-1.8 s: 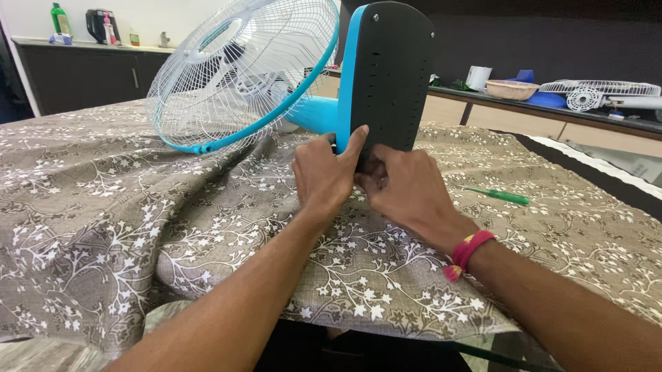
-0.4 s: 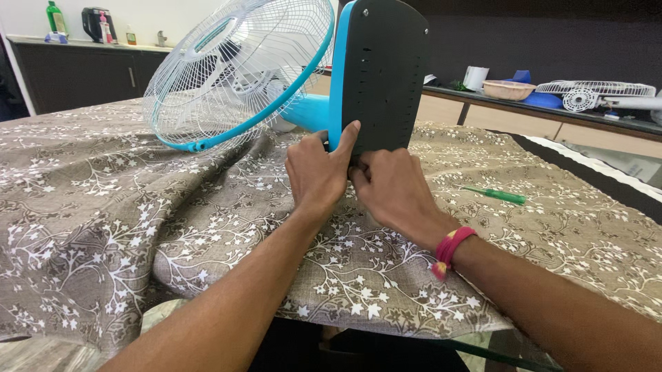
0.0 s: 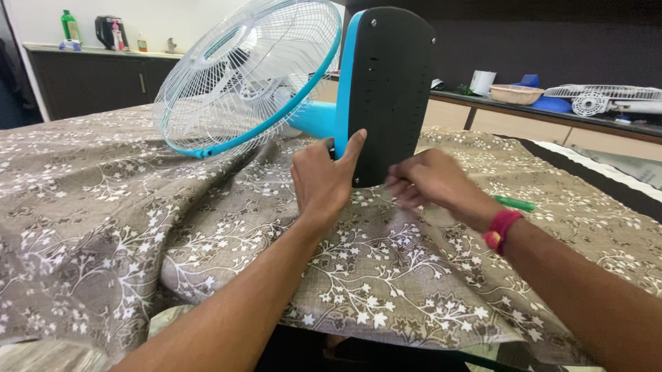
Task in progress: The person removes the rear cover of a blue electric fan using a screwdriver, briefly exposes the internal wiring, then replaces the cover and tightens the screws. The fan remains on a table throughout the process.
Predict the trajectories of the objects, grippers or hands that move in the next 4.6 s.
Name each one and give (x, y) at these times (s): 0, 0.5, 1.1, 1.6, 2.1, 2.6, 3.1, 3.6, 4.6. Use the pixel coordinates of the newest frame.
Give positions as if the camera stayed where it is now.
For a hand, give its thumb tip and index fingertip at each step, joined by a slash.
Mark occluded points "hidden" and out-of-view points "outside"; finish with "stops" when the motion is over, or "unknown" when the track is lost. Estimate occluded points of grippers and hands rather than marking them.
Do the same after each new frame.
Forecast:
small silver screw: hidden hidden (457, 206) (414, 165) (405, 166) (405, 165) (407, 162) stops
right hand: (400, 169)/(396, 183) (448, 201)/(446, 199) (461, 205)/(456, 203) (426, 156)/(420, 164) (421, 160)/(414, 164) (422, 163)/(416, 162) (415, 163)/(412, 161) (414, 162)/(411, 162) (412, 155)/(410, 174)

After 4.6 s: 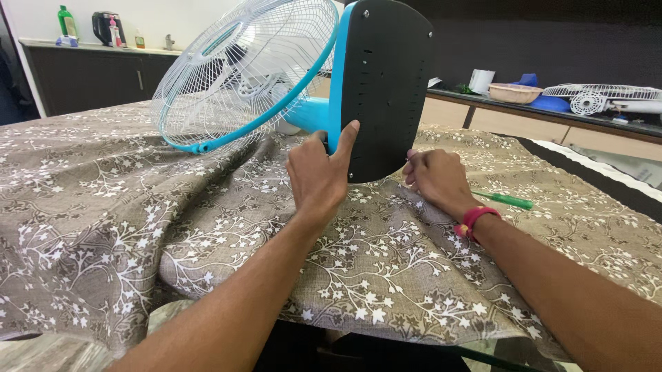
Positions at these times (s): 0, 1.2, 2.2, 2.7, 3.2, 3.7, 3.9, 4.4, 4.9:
green-handled screwdriver: (504, 199) (504, 199) (487, 171) (423, 174) (430, 170) (422, 178) (420, 178) (412, 185) (415, 183)
left hand: (356, 124)/(341, 165) (355, 124)/(337, 165) (373, 135)/(353, 160) (375, 163)/(353, 149) (378, 137)/(352, 133) stops
right hand: (409, 153)/(408, 171) (409, 163)/(409, 165) (484, 165)/(479, 175) (431, 178)/(424, 177) (432, 175)/(434, 173) (422, 181)/(427, 179) (419, 182)/(423, 180) (414, 181)/(422, 192) (402, 179)/(413, 178)

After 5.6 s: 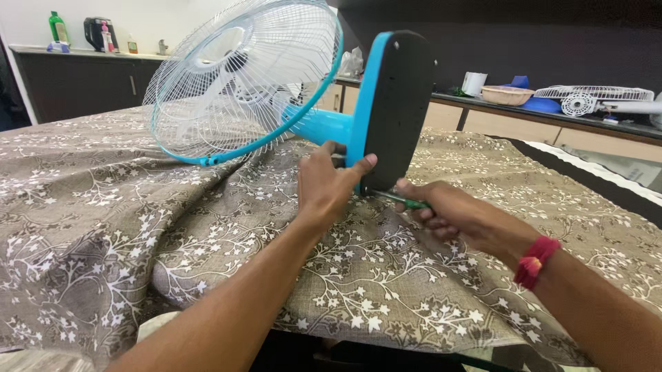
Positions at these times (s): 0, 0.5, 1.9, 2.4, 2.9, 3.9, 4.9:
green-handled screwdriver: (405, 202) (443, 82) (430, 78) (427, 82) (416, 85) (433, 104) (452, 97)
left hand: (375, 159)/(347, 153) (391, 106)/(366, 43) (376, 130)/(356, 75) (378, 131)/(351, 82) (373, 142)/(346, 92) (372, 146)/(346, 98) (374, 148)/(345, 105)
right hand: (410, 186)/(406, 214) (446, 86)/(447, 80) (426, 77)/(431, 76) (418, 87)/(433, 77) (434, 85)/(430, 101) (445, 99)/(433, 108) (462, 96)/(461, 102)

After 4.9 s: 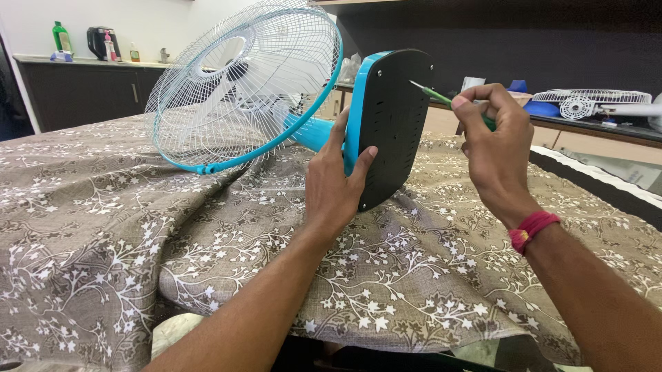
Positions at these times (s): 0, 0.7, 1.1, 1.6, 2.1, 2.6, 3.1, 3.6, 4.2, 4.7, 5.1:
blue electric table fan: (293, 117) (292, 118) (290, 118) (290, 119) (289, 117) (294, 119) (302, 115) (309, 114) stops
green-handled screwdriver: (450, 102) (481, 84) (472, 80) (472, 78) (461, 81) (469, 127) (460, 189) (458, 167) (452, 174) (450, 175) (444, 174)
left hand: (373, 152)/(344, 110) (371, 158)/(345, 133) (370, 158)/(344, 133) (368, 160)/(343, 131) (368, 161)/(338, 131) (375, 161)/(342, 132) (396, 139)/(367, 123) (413, 129)/(383, 123) (412, 146)/(382, 132) (412, 145)/(383, 132) (408, 142)/(378, 126)
right hand: (460, 101)/(459, 106) (485, 93)/(484, 84) (476, 85)/(475, 78) (479, 76)/(480, 75) (477, 70)/(473, 102) (473, 124)/(464, 141) (460, 179)/(447, 191) (459, 174)/(455, 167) (454, 182)/(453, 173) (454, 181)/(452, 174) (444, 165)/(438, 181)

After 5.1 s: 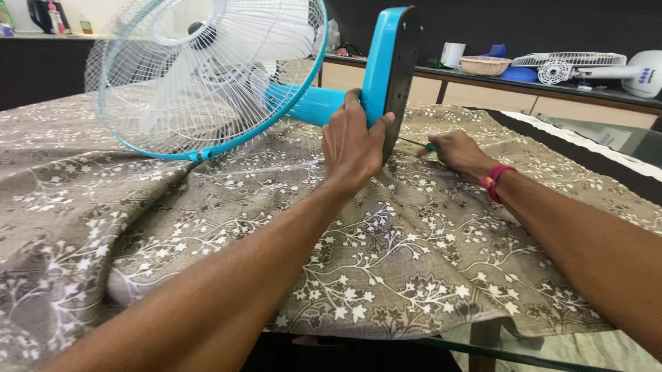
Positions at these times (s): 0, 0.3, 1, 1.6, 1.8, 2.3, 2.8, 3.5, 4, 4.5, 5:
green-handled screwdriver: (430, 148) (428, 139) (435, 141) (411, 156) (386, 142) (357, 185) stops
left hand: (390, 114)/(357, 98) (388, 104)/(355, 89) (405, 107)/(370, 91) (395, 105)/(390, 90) (330, 82)/(334, 70) (241, 112)/(212, 75) (242, 117)/(216, 76) stops
right hand: (430, 138)/(425, 155) (428, 139)/(427, 145) (431, 122)/(428, 144) (419, 152)/(409, 154) (387, 151)/(377, 143) (307, 82)/(317, 12) (304, 123)/(309, 60) (306, 128)/(311, 66) (306, 128)/(312, 66) (317, 143)/(312, 67) (320, 147)/(315, 69)

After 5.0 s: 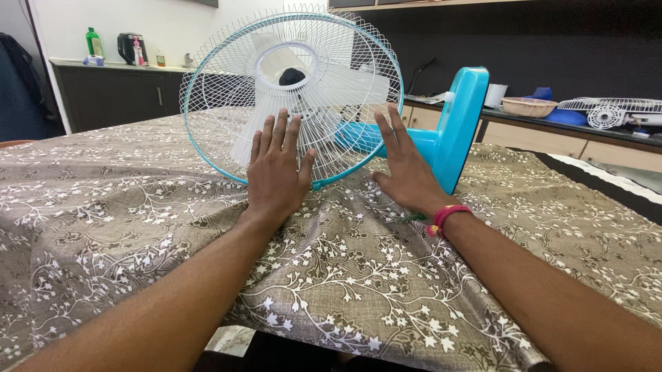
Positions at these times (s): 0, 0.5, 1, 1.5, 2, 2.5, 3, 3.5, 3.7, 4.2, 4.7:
blue electric table fan: (341, 125) (341, 125) (340, 125) (340, 124) (338, 126) (339, 126) (335, 124) (327, 125) (327, 123) (335, 123) (330, 128)
green-handled screwdriver: (416, 217) (416, 217) (416, 217) (416, 217) (416, 217) (420, 221) (444, 223) (460, 172) (477, 138) (509, 107) (496, 105)
left hand: (311, 152)/(293, 117) (310, 153)/(293, 117) (310, 153)/(293, 118) (315, 158)/(307, 125) (333, 173)/(338, 167) (326, 177)/(330, 163) (295, 168)/(304, 152) (277, 168)/(275, 139) (285, 161)/(277, 132) (441, 178)/(404, 124) (422, 168)/(388, 118)
right hand: (375, 178)/(379, 111) (374, 180)/(378, 110) (375, 181)/(378, 113) (374, 178)/(377, 110) (401, 200)/(401, 196) (396, 221)/(397, 212) (434, 233)/(434, 228) (461, 155)/(450, 173) (475, 142)/(471, 147) (501, 112)/(504, 103) (486, 107)/(495, 95)

